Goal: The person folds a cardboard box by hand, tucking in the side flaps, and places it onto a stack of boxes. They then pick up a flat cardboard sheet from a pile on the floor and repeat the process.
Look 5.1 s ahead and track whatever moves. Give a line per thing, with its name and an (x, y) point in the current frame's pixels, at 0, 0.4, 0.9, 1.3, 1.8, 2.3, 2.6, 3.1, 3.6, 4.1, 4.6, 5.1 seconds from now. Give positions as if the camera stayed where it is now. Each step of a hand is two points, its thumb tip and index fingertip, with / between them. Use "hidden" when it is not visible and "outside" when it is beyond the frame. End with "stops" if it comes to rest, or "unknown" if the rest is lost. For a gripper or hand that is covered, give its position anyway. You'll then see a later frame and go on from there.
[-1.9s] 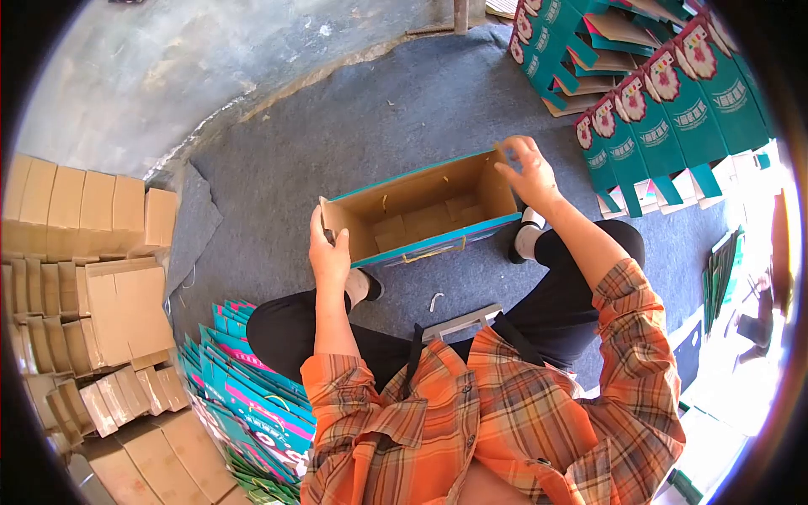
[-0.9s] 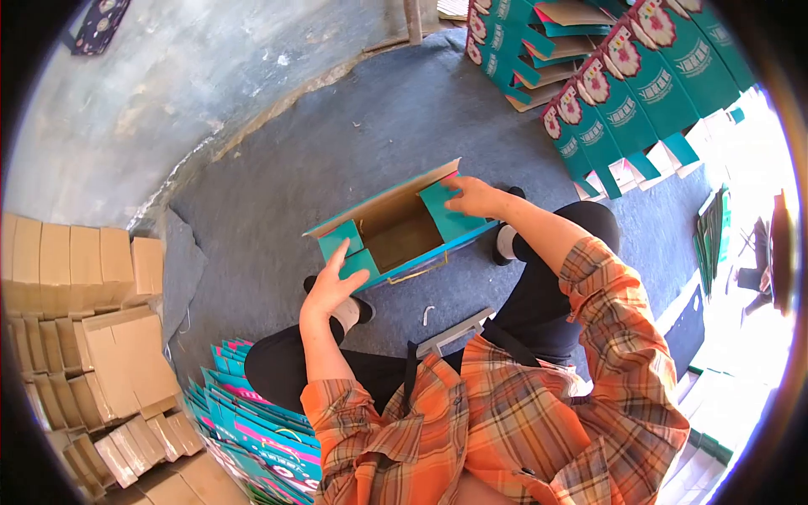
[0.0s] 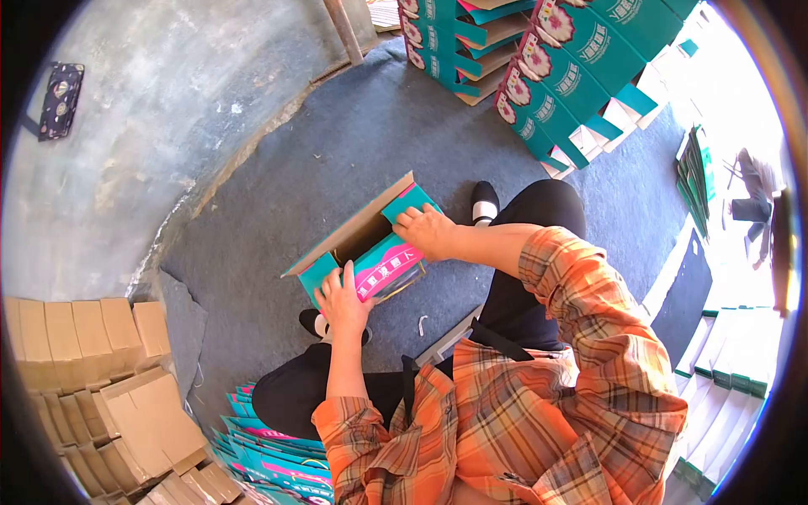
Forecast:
teal printed cardboard box: (366, 250) (367, 246) (365, 247) (369, 251) (370, 245) (370, 240) (361, 212) (397, 74) (487, 153) (488, 158) (489, 153) (476, 149)
left hand: (374, 297)/(350, 260) (376, 295)/(349, 257) (382, 292)/(355, 255) (380, 290)/(354, 254) (358, 263)/(351, 256) (360, 264)/(349, 246) (325, 295)/(317, 274) (332, 299)/(327, 283) (347, 296)/(342, 280) (353, 298)/(347, 282) (350, 294)/(345, 276) (243, 342)/(230, 329)
right hand: (426, 249)/(398, 225) (425, 260)/(391, 223) (424, 265)/(389, 223) (406, 266)/(378, 239) (393, 253)/(380, 242) (396, 252)/(380, 239) (388, 229)/(380, 197) (442, 90)/(441, 93) (507, 168)/(504, 175) (504, 174)/(500, 178) (514, 184)/(514, 182) (462, 99)/(453, 92)

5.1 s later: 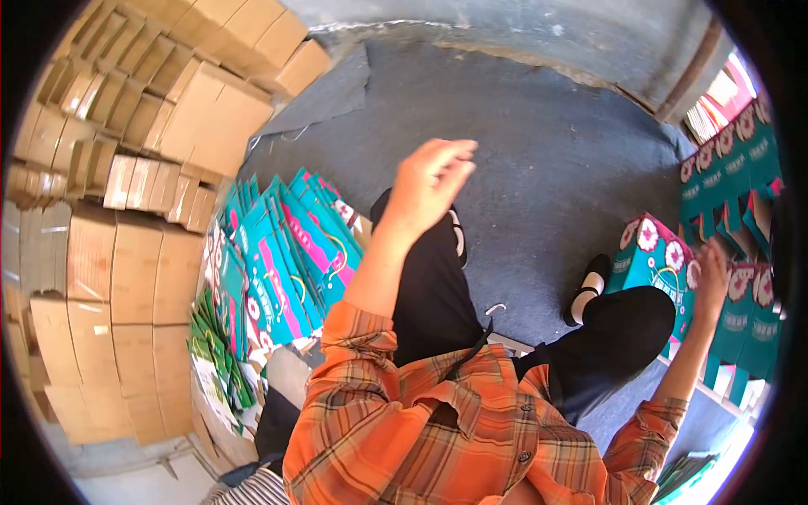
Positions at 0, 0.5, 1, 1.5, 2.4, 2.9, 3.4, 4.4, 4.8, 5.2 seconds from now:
teal printed cardboard box: (275, 275) (266, 282) (266, 283) (275, 260) (303, 221) (572, 100) (635, 158) (586, 217) (588, 215) (586, 197)
left hand: (465, 168)/(470, 148) (294, 321)/(291, 328) (283, 324)/(289, 325) (301, 254)/(307, 247) (310, 218)/(321, 205) (444, 257)/(449, 228) (462, 206)/(464, 190) (446, 171)/(448, 166) (461, 189)/(464, 179) (443, 157)/(439, 133)
right hand: (710, 250)/(708, 238) (611, 231)/(608, 215) (614, 231)/(613, 215) (608, 234)/(608, 214) (626, 240)/(629, 217) (716, 211)/(700, 200) (694, 224)/(696, 213) (635, 193)/(687, 180) (621, 203)/(667, 169) (641, 223)/(667, 170)

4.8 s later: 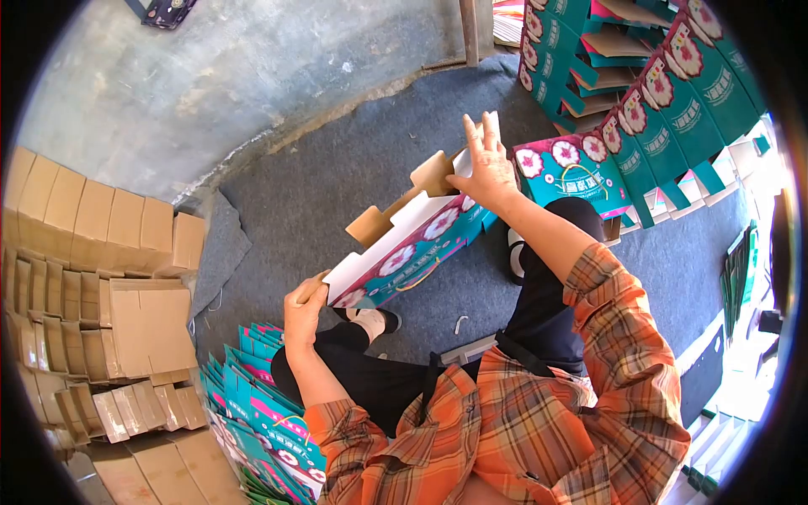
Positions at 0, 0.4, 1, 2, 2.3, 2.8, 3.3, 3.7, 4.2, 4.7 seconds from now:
teal printed cardboard box: (407, 230) (388, 221) (429, 219) (415, 225) (419, 230) (408, 235) (407, 237) (408, 238) (407, 239) (413, 237)
left hand: (324, 280)/(325, 269) (298, 267)/(285, 249) (345, 258)/(348, 240) (333, 242)/(324, 220) (326, 248)/(330, 241) (367, 281)/(355, 260) (370, 281)/(356, 256) (336, 276)/(327, 253) (371, 269)/(352, 238) (399, 289)/(386, 256)
right hand: (455, 177)/(468, 113) (480, 179)/(461, 119) (502, 194)/(466, 151) (506, 185)/(474, 143) (507, 179)/(484, 140) (502, 180)/(484, 139) (484, 219)/(467, 189) (482, 221)/(463, 190) (475, 210)/(458, 185) (486, 239)/(459, 216)

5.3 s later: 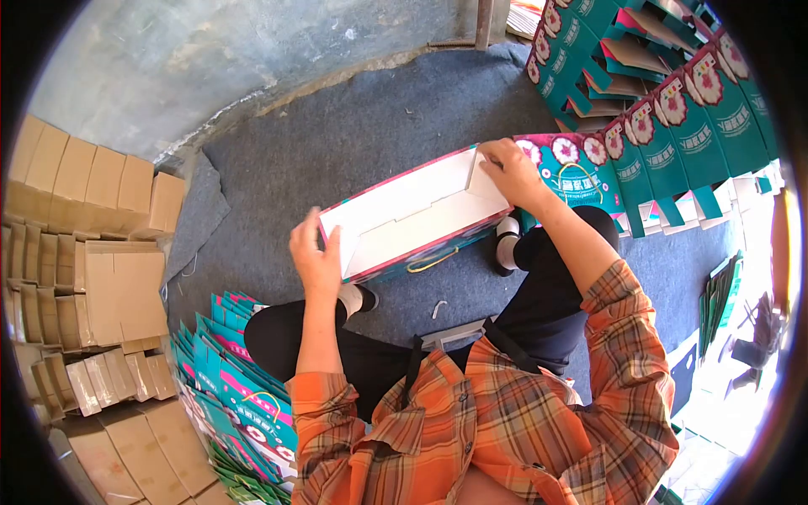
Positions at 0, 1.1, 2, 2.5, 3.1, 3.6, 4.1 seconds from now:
teal printed cardboard box: (414, 215) (403, 187) (412, 207) stops
left hand: (350, 234)/(330, 211) (311, 233)/(325, 231) (339, 235)/(322, 204) (326, 239)/(326, 200) (383, 255)/(361, 221) (374, 238)/(351, 209) (387, 259)/(381, 215)
right hand: (478, 174)/(475, 156) (497, 184)/(491, 178) (479, 172)/(475, 147) (474, 178)/(466, 142) (460, 197)/(462, 182) (458, 201)/(453, 177) (454, 207)/(442, 193)

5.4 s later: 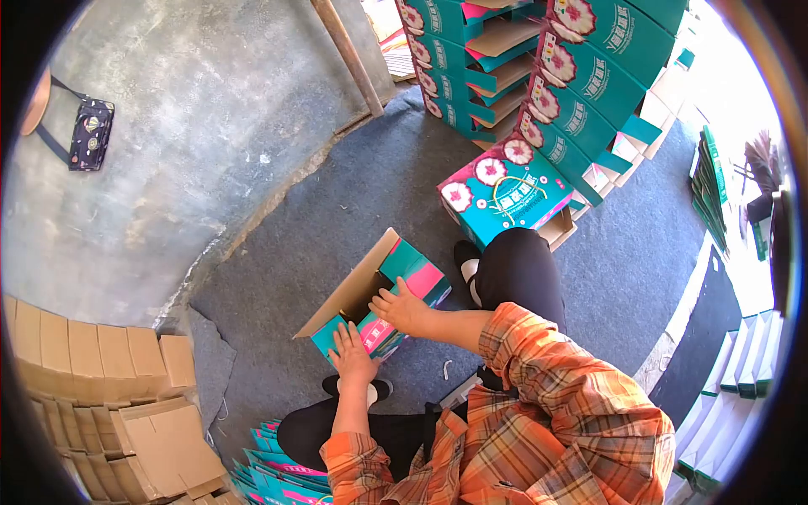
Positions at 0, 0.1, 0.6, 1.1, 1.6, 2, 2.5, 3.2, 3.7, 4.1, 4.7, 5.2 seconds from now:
teal printed cardboard box: (376, 299) (376, 299) (321, 249) (434, 165) (493, 191) stops
teal printed cardboard box: outside outside outside outside outside outside outside outside outside (310, 495) outside (208, 479)
left hand: (377, 357)/(348, 320) (378, 356)/(348, 320) (324, 379)/(300, 357) (378, 393)/(367, 377) (386, 389)/(377, 375) (388, 386)/(380, 373) (316, 435)/(303, 430) outside outside/(302, 503) (346, 469)/(341, 464) outside/(274, 502) (286, 474)/(267, 459)
right hand: (391, 318)/(371, 301) (388, 316)/(372, 302) (357, 268)/(350, 223) (489, 152)/(487, 155) (531, 185)/(527, 189) (549, 199)/(539, 205) (523, 287)/(517, 289) (508, 307)/(503, 310) (504, 312)/(499, 315) (507, 313)/(500, 314) (510, 309)/(503, 311) (527, 279)/(517, 277)

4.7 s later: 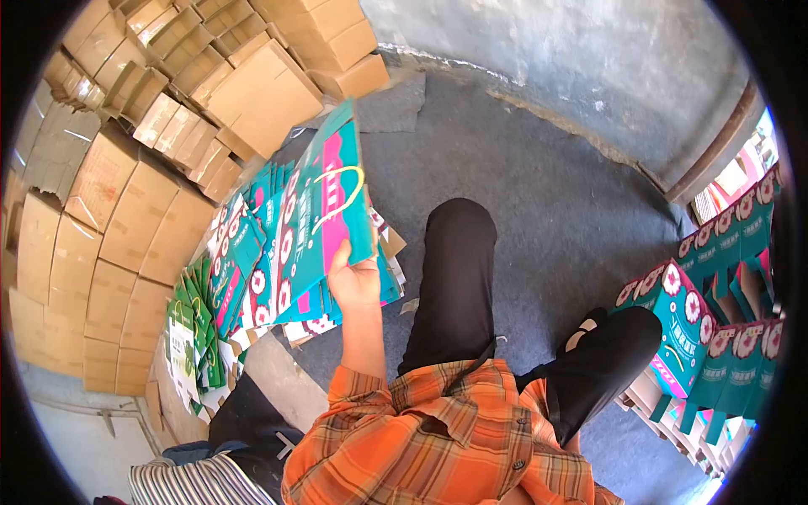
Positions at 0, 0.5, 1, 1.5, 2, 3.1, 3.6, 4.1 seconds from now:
teal printed cardboard box: (322, 215) (438, 128) (573, 158) (613, 232) (606, 231) (587, 255) (595, 257) (597, 259)
left hand: (342, 235)/(340, 217) (452, 227)/(448, 199) (500, 309)/(507, 291) (497, 308)/(499, 298) (503, 300)/(502, 293) (500, 292)/(501, 278) (500, 289)/(503, 276) (502, 290)/(505, 270)
right hand: (577, 376)/(572, 371) (623, 378)/(620, 370) (709, 237)/(704, 230) (702, 256)/(690, 252) (699, 256)/(687, 252) (680, 241)/(682, 239) (681, 241)/(686, 235) (672, 240)/(682, 238)

